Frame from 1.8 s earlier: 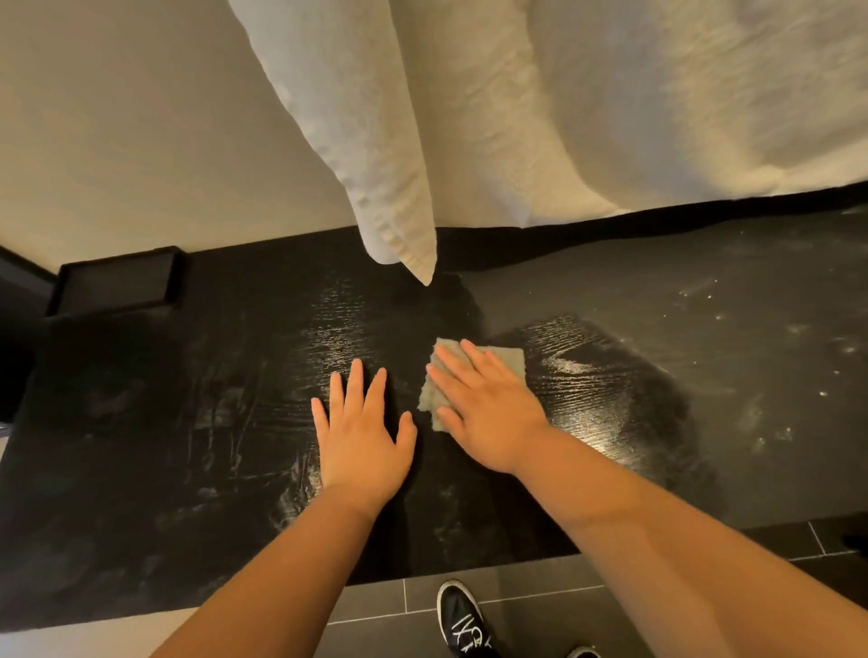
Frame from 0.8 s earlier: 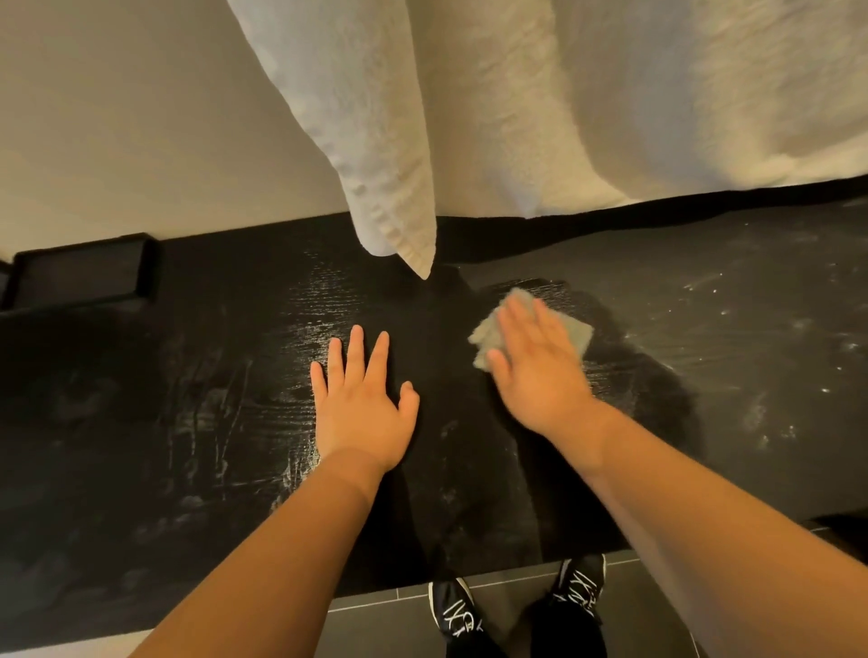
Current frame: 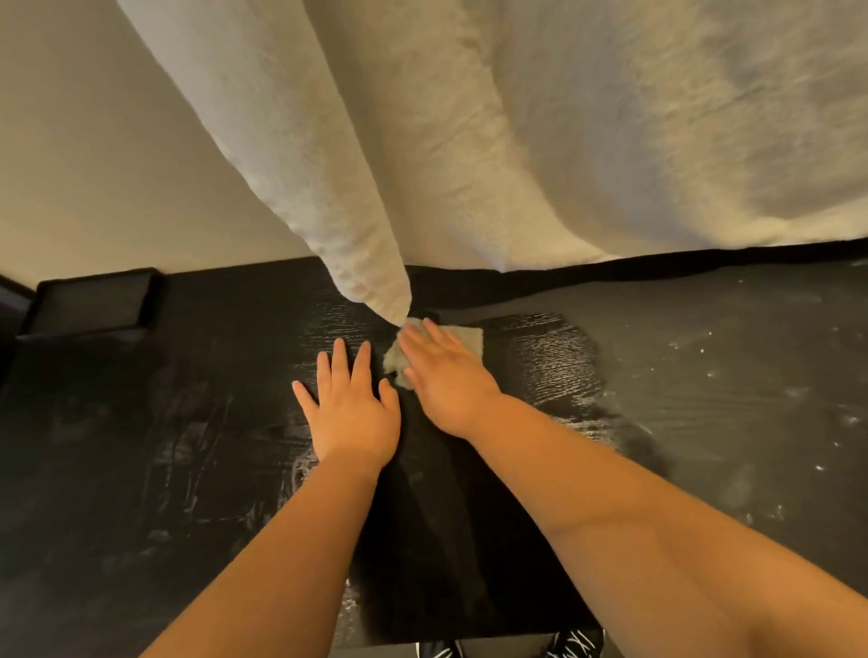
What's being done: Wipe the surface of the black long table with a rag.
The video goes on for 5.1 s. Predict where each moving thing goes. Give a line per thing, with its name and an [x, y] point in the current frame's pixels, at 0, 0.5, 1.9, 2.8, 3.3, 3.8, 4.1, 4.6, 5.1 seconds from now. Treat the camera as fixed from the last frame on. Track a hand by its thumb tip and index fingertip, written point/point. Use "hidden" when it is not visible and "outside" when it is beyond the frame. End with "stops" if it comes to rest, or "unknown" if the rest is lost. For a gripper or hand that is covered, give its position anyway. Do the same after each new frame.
small grey rag: [434, 355] [571, 311] [580, 326] [727, 312] [660, 370] [593, 428] [717, 388] [686, 405] [630, 442]
left hand: [382, 377]/[361, 341] [382, 375]/[360, 338] [525, 361]/[503, 317] [522, 361]/[502, 318] [522, 361]/[501, 320] [518, 393]/[513, 351] [516, 448]/[498, 397] [519, 449]/[499, 396] [517, 449]/[491, 395]
right hand: [409, 364]/[403, 327] [538, 316]/[545, 286] [554, 336]/[544, 303] [693, 320]/[682, 291] [630, 392]/[624, 346] [563, 456]/[556, 405] [680, 398]/[694, 361] [655, 423]/[659, 378] [609, 466]/[600, 415]

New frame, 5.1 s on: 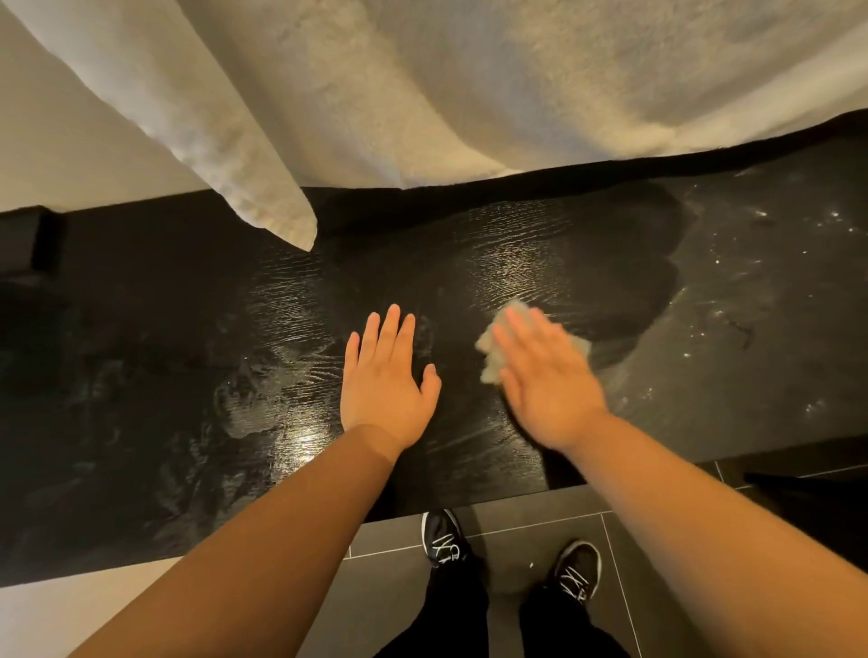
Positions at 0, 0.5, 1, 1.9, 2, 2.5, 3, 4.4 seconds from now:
small grey rag: [529, 347] [503, 399] [553, 382] [594, 409] [637, 391] [573, 436] [601, 427] [733, 388]
left hand: [427, 362]/[404, 315] [426, 363]/[406, 317] [448, 384]/[413, 339] [454, 385]/[421, 341] [453, 383]/[420, 339] [454, 399]/[422, 357] [509, 406]/[459, 365] [592, 395]/[558, 350]
right hand: [509, 370]/[505, 327] [483, 431]/[470, 387] [523, 407]/[516, 366] [573, 433]/[561, 384] [610, 413]/[603, 365] [560, 462]/[538, 412] [588, 457]/[566, 408] [718, 413]/[696, 366]

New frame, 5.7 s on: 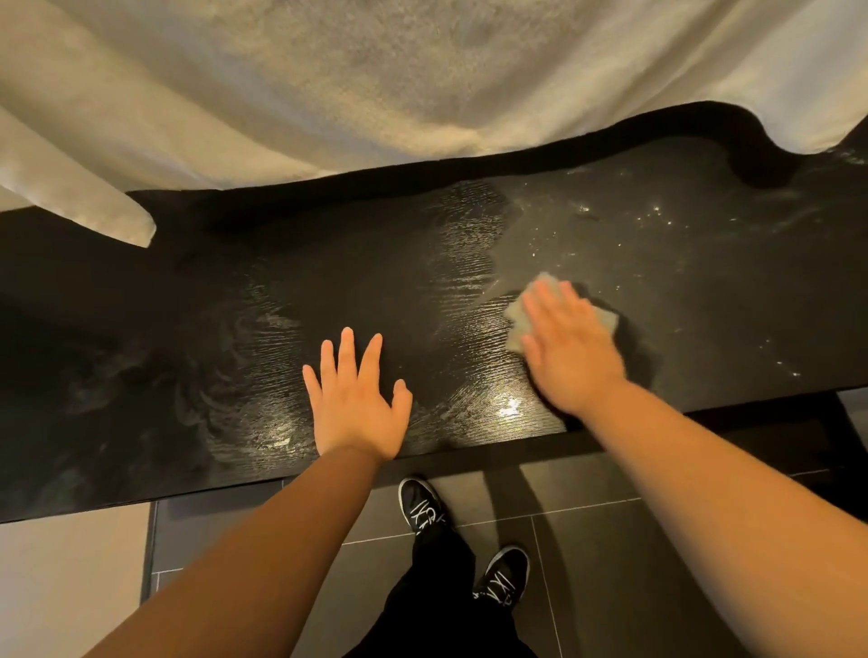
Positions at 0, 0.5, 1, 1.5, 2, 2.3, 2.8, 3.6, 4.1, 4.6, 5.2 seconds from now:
small grey rag: [559, 319] [472, 330] [469, 328] [584, 283] [591, 267] [465, 302] [514, 266] [500, 233] [496, 232] [580, 214] [575, 201]
left hand: [397, 380]/[373, 337] [406, 322]/[391, 285] [413, 316]/[396, 276] [413, 317]/[395, 278] [413, 318]/[397, 281] [414, 319]/[397, 282] [425, 296]/[406, 256] [442, 240]/[425, 203] stops
right hand: [528, 339]/[530, 300] [452, 352]/[444, 310] [439, 352]/[437, 310] [549, 295]/[560, 265] [563, 282]/[571, 248] [441, 322]/[433, 285] [484, 285]/[488, 248] [473, 248]/[477, 215] [465, 257]/[466, 224] [542, 235]/[552, 198] [538, 215]/[552, 179]

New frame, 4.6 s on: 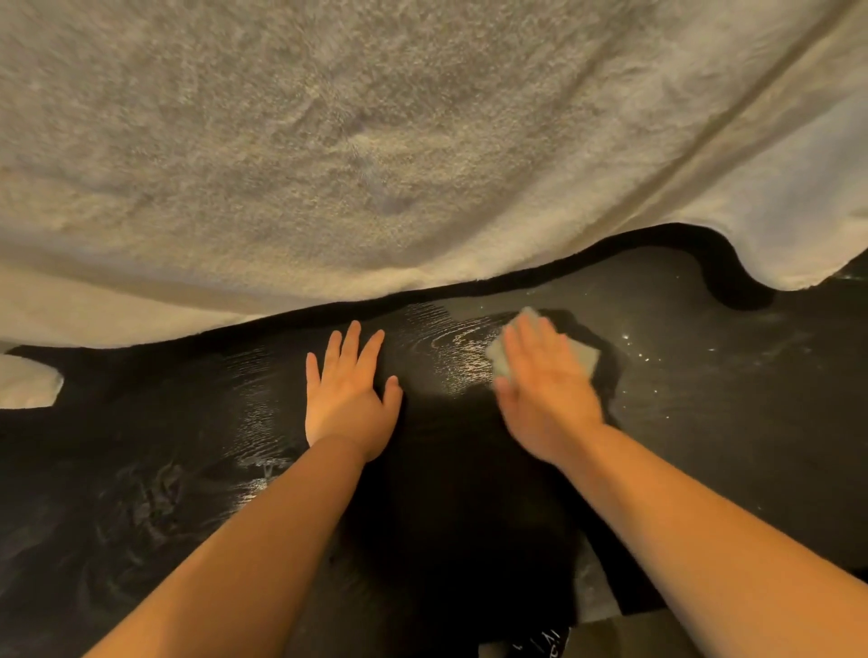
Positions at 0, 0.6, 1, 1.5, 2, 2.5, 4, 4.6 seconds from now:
small grey rag: [540, 353] [535, 333] [487, 315] [458, 320] [525, 336] [656, 286] [581, 340] [567, 374]
left hand: [391, 374]/[375, 328] [392, 374]/[373, 329] [392, 374]/[374, 330] [392, 373]/[373, 328] [397, 366]/[373, 330] [503, 325]/[481, 288] stops
right hand: [498, 378]/[509, 330] [494, 349]/[510, 304] [450, 330]/[462, 293] [427, 343]/[433, 302] [496, 367]/[507, 318] [620, 290]/[646, 260] [548, 368]/[559, 315] [531, 403]/[535, 351]

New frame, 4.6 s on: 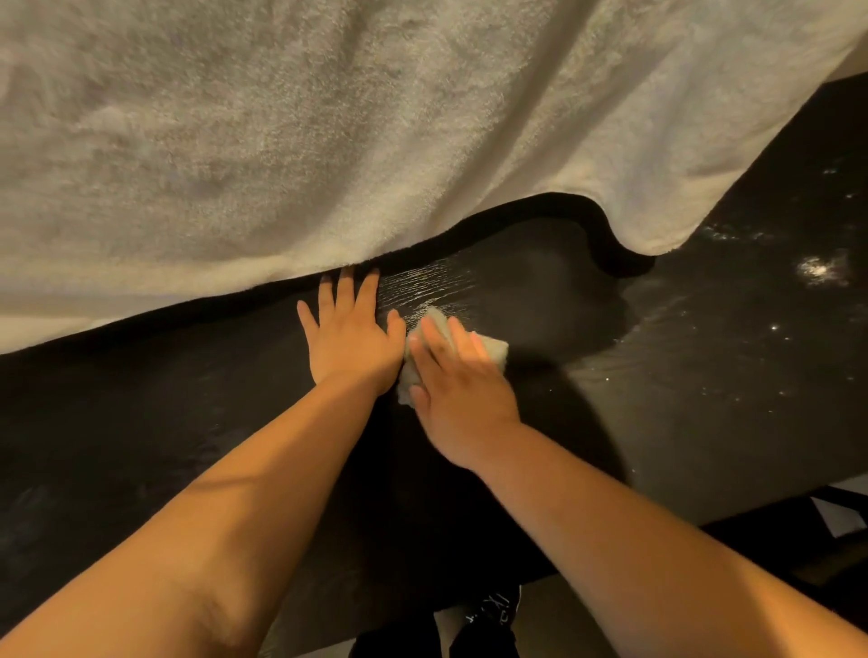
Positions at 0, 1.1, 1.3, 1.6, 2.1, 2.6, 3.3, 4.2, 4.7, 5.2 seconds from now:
small grey rag: [450, 355] [593, 357] [464, 437] [595, 373] [544, 443] [473, 521] [578, 495] [741, 447] [806, 397] [721, 383]
left hand: [392, 311]/[370, 271] [394, 434]/[378, 380] [395, 436]/[378, 381] [397, 433]/[378, 380] [395, 460]/[379, 406] [398, 513]/[383, 451] [393, 511]/[380, 452] [565, 463]/[528, 409] stops
right hand: [414, 388]/[419, 335] [557, 372]/[564, 337] [434, 480]/[433, 418] [584, 388]/[592, 346] [520, 465]/[539, 407] [454, 550]/[470, 482] [545, 531]/[548, 470] [718, 465]/[698, 424] [790, 416]/[779, 371] [698, 416]/[691, 364]

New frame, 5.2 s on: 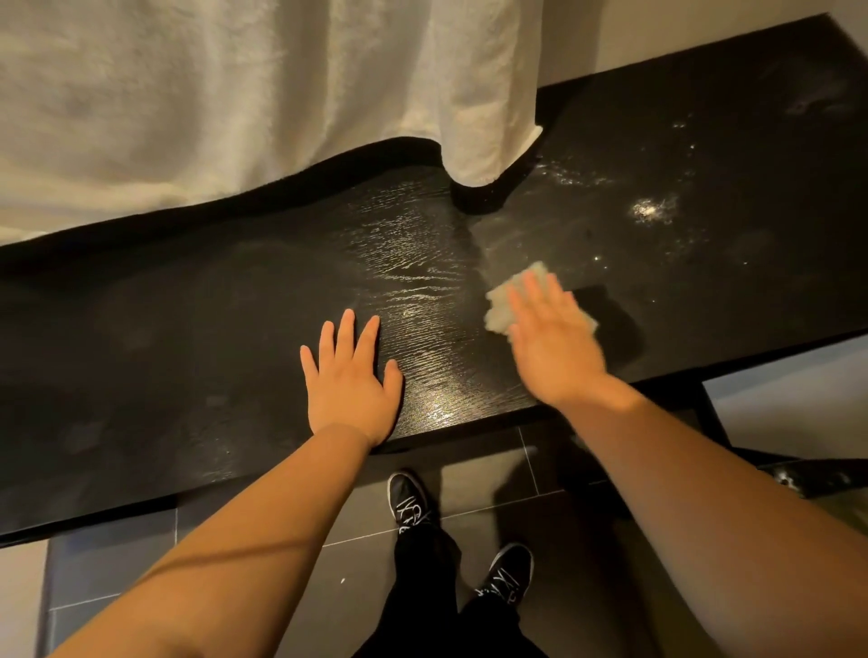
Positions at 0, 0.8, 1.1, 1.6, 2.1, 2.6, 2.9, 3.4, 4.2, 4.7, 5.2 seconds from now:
small grey rag: [538, 303] [612, 313] [501, 361] [506, 339] [592, 271] [592, 249] [475, 270] [524, 247] [470, 238] [505, 244] [566, 205]
left hand: [390, 358]/[371, 318] [390, 359]/[371, 319] [389, 358]/[370, 318] [398, 358]/[384, 311] [418, 311]/[402, 274] [424, 280]/[410, 243] [425, 277]/[409, 242] [425, 277]/[409, 242] [425, 279]/[410, 244] [424, 286]/[411, 248] [454, 279]/[451, 246]
right hand: [519, 331]/[516, 286] [596, 327]/[593, 292] [478, 388]/[467, 343] [479, 360]/[475, 314] [568, 280]/[571, 250] [567, 262]/[571, 227] [455, 293]/[443, 251] [507, 270]/[497, 229] [442, 256]/[434, 221] [487, 262]/[476, 231] [543, 214]/[534, 192]

